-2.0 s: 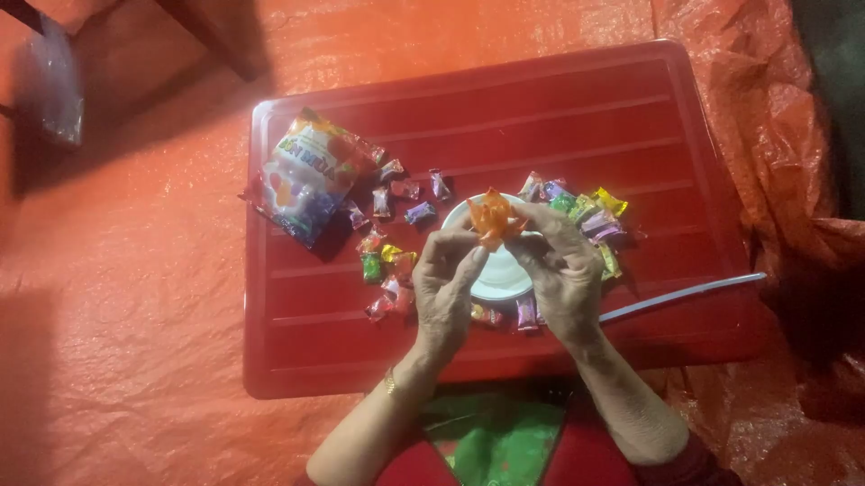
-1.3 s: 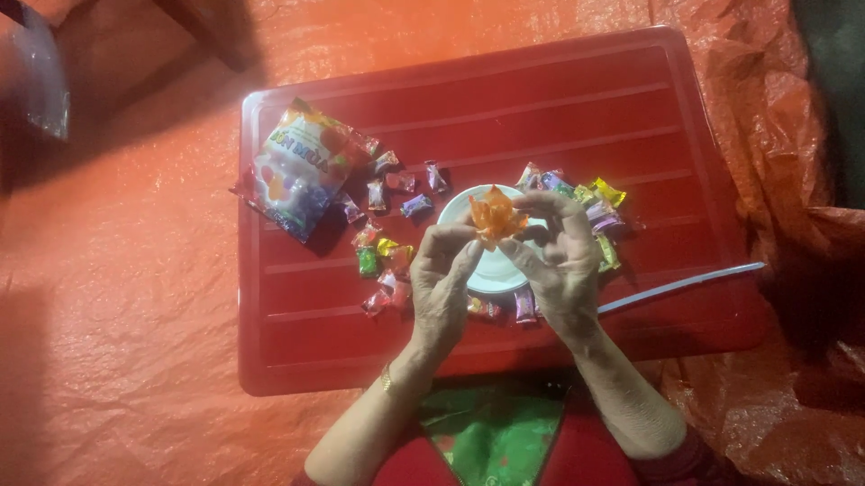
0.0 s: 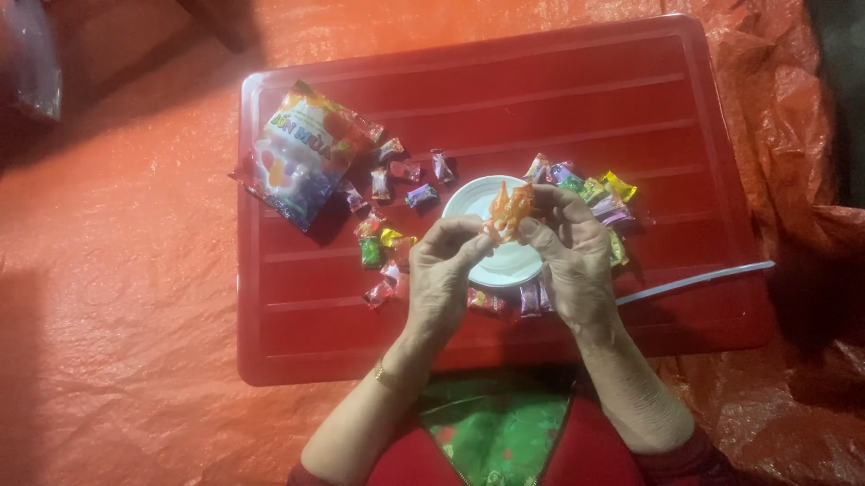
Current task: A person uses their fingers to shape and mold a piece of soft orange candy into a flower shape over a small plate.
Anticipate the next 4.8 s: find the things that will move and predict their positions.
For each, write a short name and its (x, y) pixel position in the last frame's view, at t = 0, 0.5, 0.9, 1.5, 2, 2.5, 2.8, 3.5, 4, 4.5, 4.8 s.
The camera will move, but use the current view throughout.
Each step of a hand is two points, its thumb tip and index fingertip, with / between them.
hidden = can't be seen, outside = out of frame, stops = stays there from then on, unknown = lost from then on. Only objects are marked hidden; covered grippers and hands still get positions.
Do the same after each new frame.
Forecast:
orange candy flower: (508, 213) (501, 216) (501, 215) (484, 207) (474, 203) (482, 207) (488, 206) (521, 235) (524, 252) (524, 230) (511, 215)
left hand: (495, 236)/(485, 222) (491, 232)/(475, 215) (493, 238)/(482, 197) (481, 228)/(466, 194) (469, 225)/(455, 192) (481, 231)/(464, 195) (493, 230)/(472, 193) (503, 248)/(495, 204) (512, 250)/(499, 224) (491, 225)/(508, 203) (505, 248)/(500, 188)
right hand: (515, 220)/(525, 184) (504, 230)/(512, 195) (494, 237)/(515, 182) (490, 235)/(510, 210) (495, 232)/(502, 206) (492, 226)/(504, 200) (496, 223)/(509, 200) (536, 236)/(514, 193) (538, 258)/(530, 227) (535, 243)/(530, 217) (508, 227)/(507, 200)

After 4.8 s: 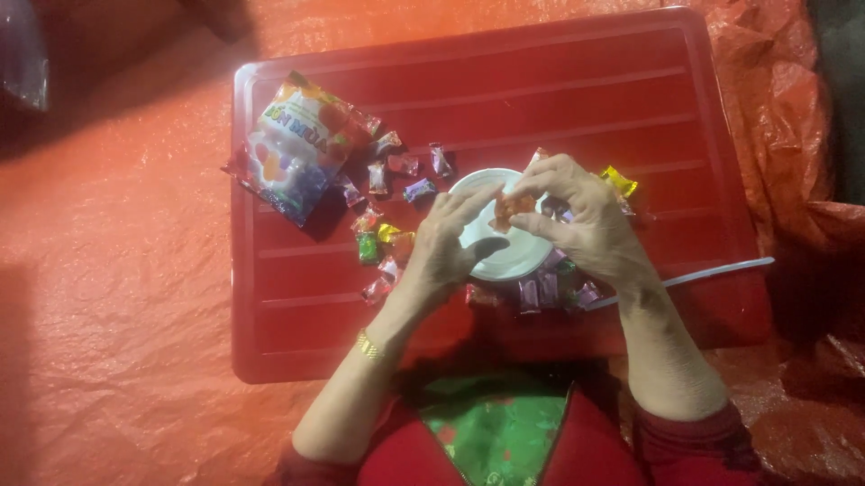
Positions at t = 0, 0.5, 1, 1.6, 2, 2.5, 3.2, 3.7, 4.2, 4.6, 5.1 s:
orange candy flower: (512, 209) (509, 209) (510, 210) (506, 215) (508, 213) (506, 214) (503, 215) (505, 216) (514, 211) (522, 209) (549, 202)
left hand: (506, 243)/(501, 182) (504, 239)/(497, 191) (505, 232)/(493, 184) (500, 241)/(489, 194) (507, 240)/(490, 192) (502, 242)/(487, 193) (501, 241)/(485, 198) (503, 238)/(486, 205) (467, 224)/(453, 211) (444, 216)/(429, 210) (398, 226)/(386, 229)
right hand: (509, 222)/(509, 195) (510, 232)/(511, 176) (508, 230)/(508, 182) (502, 234)/(504, 188) (509, 231)/(509, 187) (502, 233)/(504, 185) (508, 237)/(510, 189) (545, 189)/(550, 160) (387, 216)/(374, 217) (397, 227)/(390, 207) (382, 228)/(378, 221)

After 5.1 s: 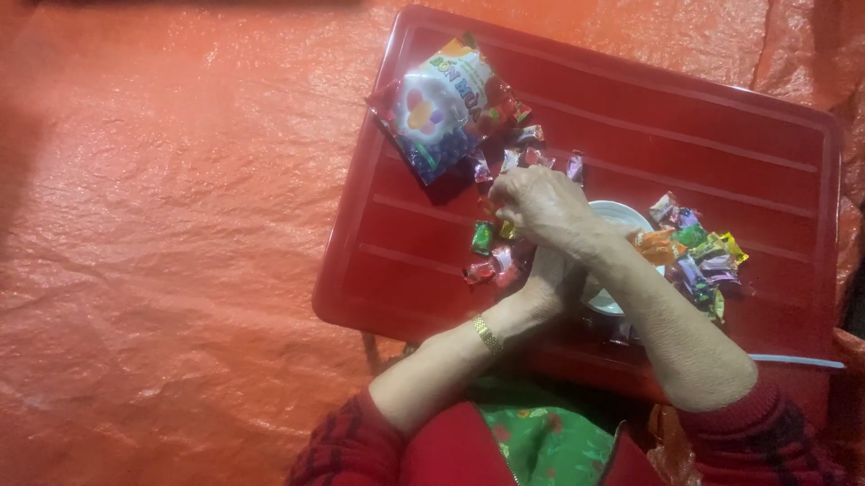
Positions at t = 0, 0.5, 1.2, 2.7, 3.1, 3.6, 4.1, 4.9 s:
orange candy flower: (658, 247) (655, 247) (599, 257) (629, 246) (628, 244) (635, 252) (641, 253) (644, 250)
white and pink wrapped candy: (511, 161) (511, 161) (511, 161) (511, 161) (511, 161) (511, 161) (511, 161) (522, 188)
left hand: (493, 219)/(476, 217) (556, 214)/(524, 225) (587, 274)/(586, 241) (623, 267)/(620, 227) (621, 267)/(619, 226) (618, 269)/(620, 232) (621, 272)/(630, 232) (626, 267)/(632, 228)
right hand: (499, 216)/(497, 207) (504, 225)/(502, 223) (487, 348)/(463, 345) (662, 336)/(675, 320) (700, 298)/(711, 283) (720, 262)/(726, 259) (583, 173)/(581, 161) (530, 192)/(530, 176)

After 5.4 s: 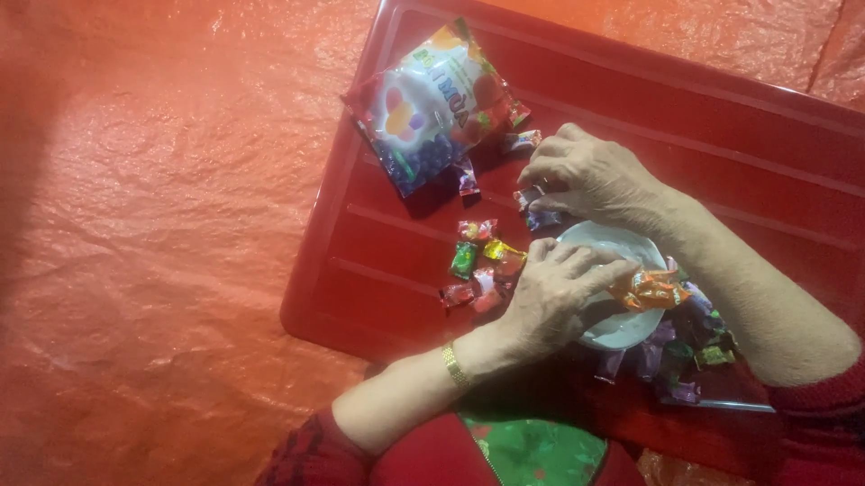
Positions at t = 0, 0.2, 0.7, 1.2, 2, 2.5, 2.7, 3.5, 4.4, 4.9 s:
red and pink wrapped candy: (477, 229) (477, 229) (469, 234) (788, 312) (693, 302) (715, 310) (711, 306) (699, 304) (695, 299) (693, 295)
left hand: (627, 301)/(635, 268) (627, 306)/(626, 270) (624, 295)/(609, 283) (632, 308)/(634, 268) (619, 306)/(640, 265) (622, 311)/(645, 264) (626, 309)/(645, 262) (627, 306)/(647, 265) (640, 318)/(655, 245) (631, 331)/(639, 250)
right hand: (530, 209)/(533, 187) (516, 220)/(512, 197) (489, 242)/(485, 217) (800, 327)/(759, 297) (685, 314)/(686, 287) (678, 308)/(691, 283) (652, 315)/(686, 282) (649, 300)/(682, 274) (669, 299)/(682, 278) (683, 296)/(689, 279)

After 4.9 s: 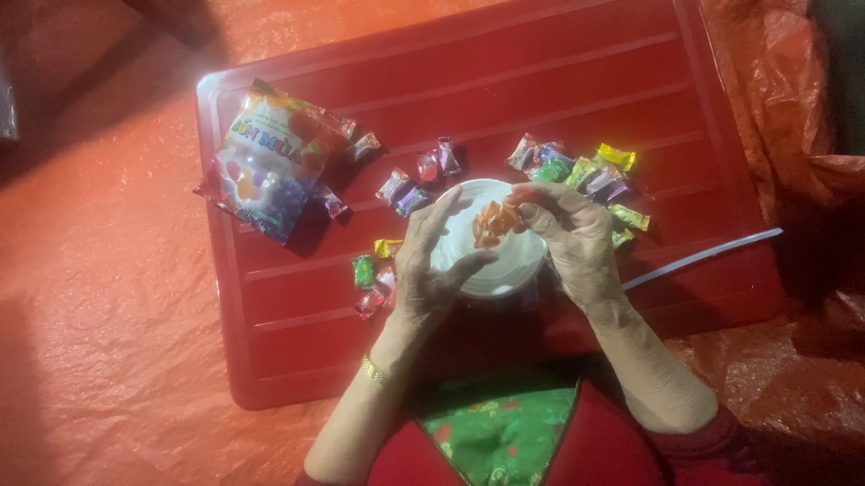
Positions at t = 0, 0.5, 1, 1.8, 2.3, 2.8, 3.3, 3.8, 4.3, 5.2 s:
orange candy flower: (496, 223) (494, 223) (502, 212) (503, 209) (498, 208) (493, 211) (492, 214) (492, 212) (497, 213) (518, 210)
red and pink wrapped candy: (519, 200) (519, 201) (532, 190) (534, 184) (549, 181) (536, 207) (539, 198) (538, 203) (560, 198) (548, 187)
left hand: (497, 255)/(452, 187) (493, 271)/(455, 199) (493, 259)/(464, 193) (514, 252)/(484, 175) (519, 221)/(494, 159) (519, 222)/(490, 160) (536, 222)/(511, 175) (532, 206)/(521, 195) (540, 211)/(524, 175) (512, 200)/(520, 166)
right hand: (517, 205)/(517, 188) (518, 203)/(516, 191) (530, 197)/(526, 185) (538, 186)/(526, 183) (549, 184)/(544, 171) (529, 217)/(527, 194) (537, 204)/(537, 181) (544, 206)/(537, 195) (548, 194)/(550, 189) (564, 186)/(560, 177)

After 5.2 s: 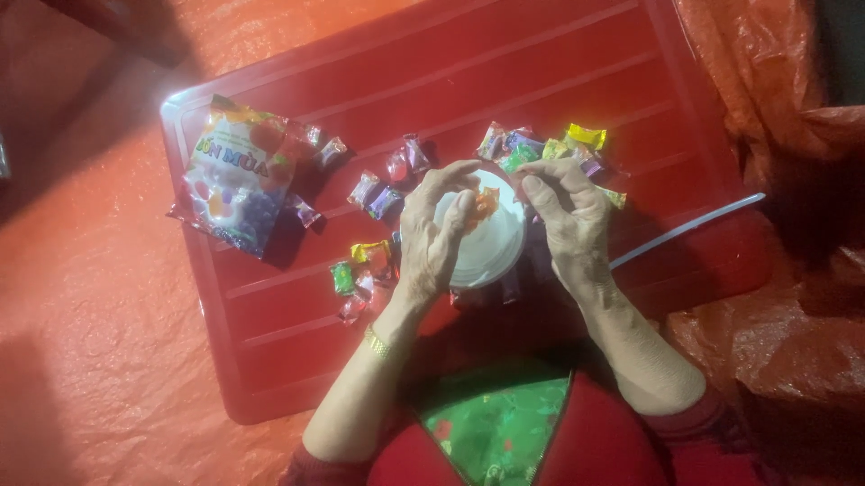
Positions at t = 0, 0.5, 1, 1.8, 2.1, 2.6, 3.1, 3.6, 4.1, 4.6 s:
red and pink wrapped candy: (508, 178) (516, 269) (500, 262) (508, 270) (501, 276) (504, 281) (511, 283) (512, 292) (505, 297) (496, 291)
left hand: (467, 196)/(477, 160) (517, 277)/(511, 258) (486, 265)/(485, 253) (521, 286)/(510, 251) (494, 275)/(495, 272) (501, 275)/(504, 274) (505, 277)/(511, 281) (516, 297)/(514, 291) (496, 289)/(509, 299) (493, 283)/(497, 275)
right hand: (526, 175)/(522, 166) (526, 262)/(524, 256) (513, 273)/(515, 262) (507, 270)/(515, 258) (498, 279)/(506, 272) (505, 278)/(508, 271) (505, 283)/(514, 271) (503, 302)/(508, 300) (503, 292)/(506, 302) (535, 264)/(512, 255)

